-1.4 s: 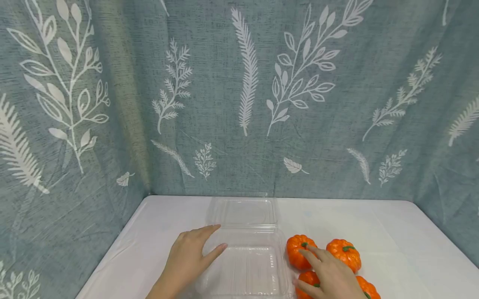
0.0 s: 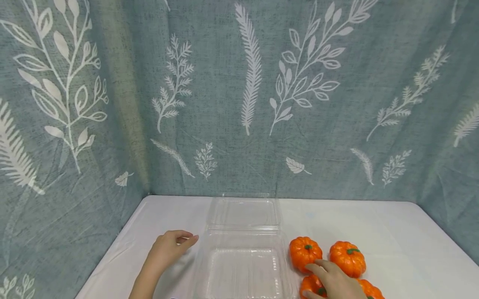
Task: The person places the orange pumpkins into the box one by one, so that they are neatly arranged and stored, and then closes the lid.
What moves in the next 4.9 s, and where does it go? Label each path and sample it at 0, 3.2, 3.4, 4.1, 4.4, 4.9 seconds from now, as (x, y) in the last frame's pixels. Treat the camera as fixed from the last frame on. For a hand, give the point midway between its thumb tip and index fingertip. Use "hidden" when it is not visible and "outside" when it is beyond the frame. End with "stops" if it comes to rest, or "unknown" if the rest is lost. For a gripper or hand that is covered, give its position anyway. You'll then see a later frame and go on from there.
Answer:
small orange pumpkin: (314, 290) hidden hidden (320, 285) (304, 276) (266, 267)
left hand: (189, 234) (198, 251) stops

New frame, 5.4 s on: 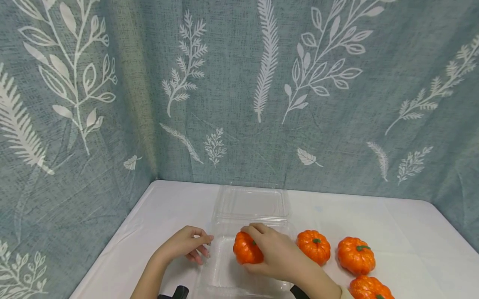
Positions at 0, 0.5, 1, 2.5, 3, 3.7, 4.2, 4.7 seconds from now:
small orange pumpkin: (249, 248) (236, 247) (233, 243) stops
right hand: (232, 245) (221, 244) (217, 240) (215, 242) (215, 242) (232, 244) (239, 247) (251, 253)

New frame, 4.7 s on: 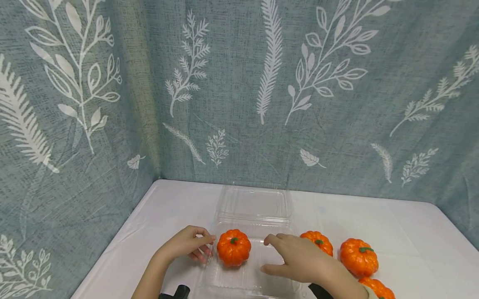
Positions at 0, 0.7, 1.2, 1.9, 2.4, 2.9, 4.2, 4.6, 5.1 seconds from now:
right hand: (253, 255) (283, 248) (290, 246) (292, 245) (292, 243) (295, 239) (295, 235) (298, 237) (298, 242)

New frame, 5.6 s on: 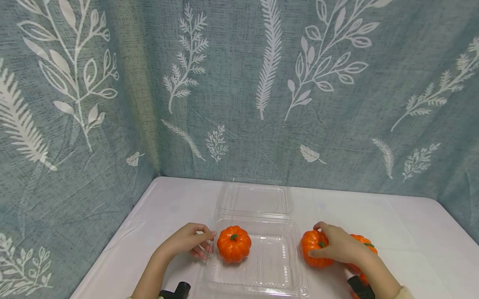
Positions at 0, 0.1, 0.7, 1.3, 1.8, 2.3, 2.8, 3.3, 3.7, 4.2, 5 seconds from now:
orange pumpkin with green stem: (317, 248) (318, 248) (321, 241) (303, 236) (270, 241) (247, 252) (238, 256) (238, 258) (238, 263) (238, 268) (236, 264)
right hand: (299, 240) (300, 239) (304, 233) (286, 228) (254, 235) (234, 245) (223, 249) (223, 250) (228, 248) (229, 258) (227, 258)

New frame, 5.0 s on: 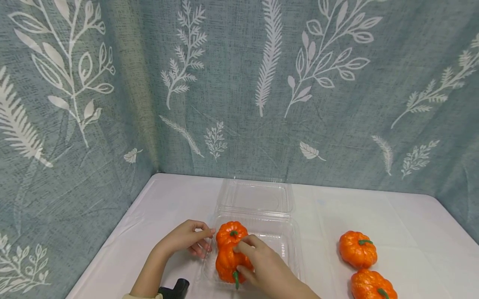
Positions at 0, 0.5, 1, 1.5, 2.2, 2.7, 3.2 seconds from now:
right hand: (226, 257) (233, 254) (232, 253) (235, 248) (250, 260) (265, 263) (289, 262)

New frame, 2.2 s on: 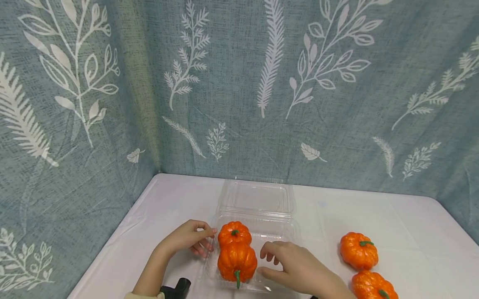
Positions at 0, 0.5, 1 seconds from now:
right hand: (250, 263) (264, 265) (289, 265)

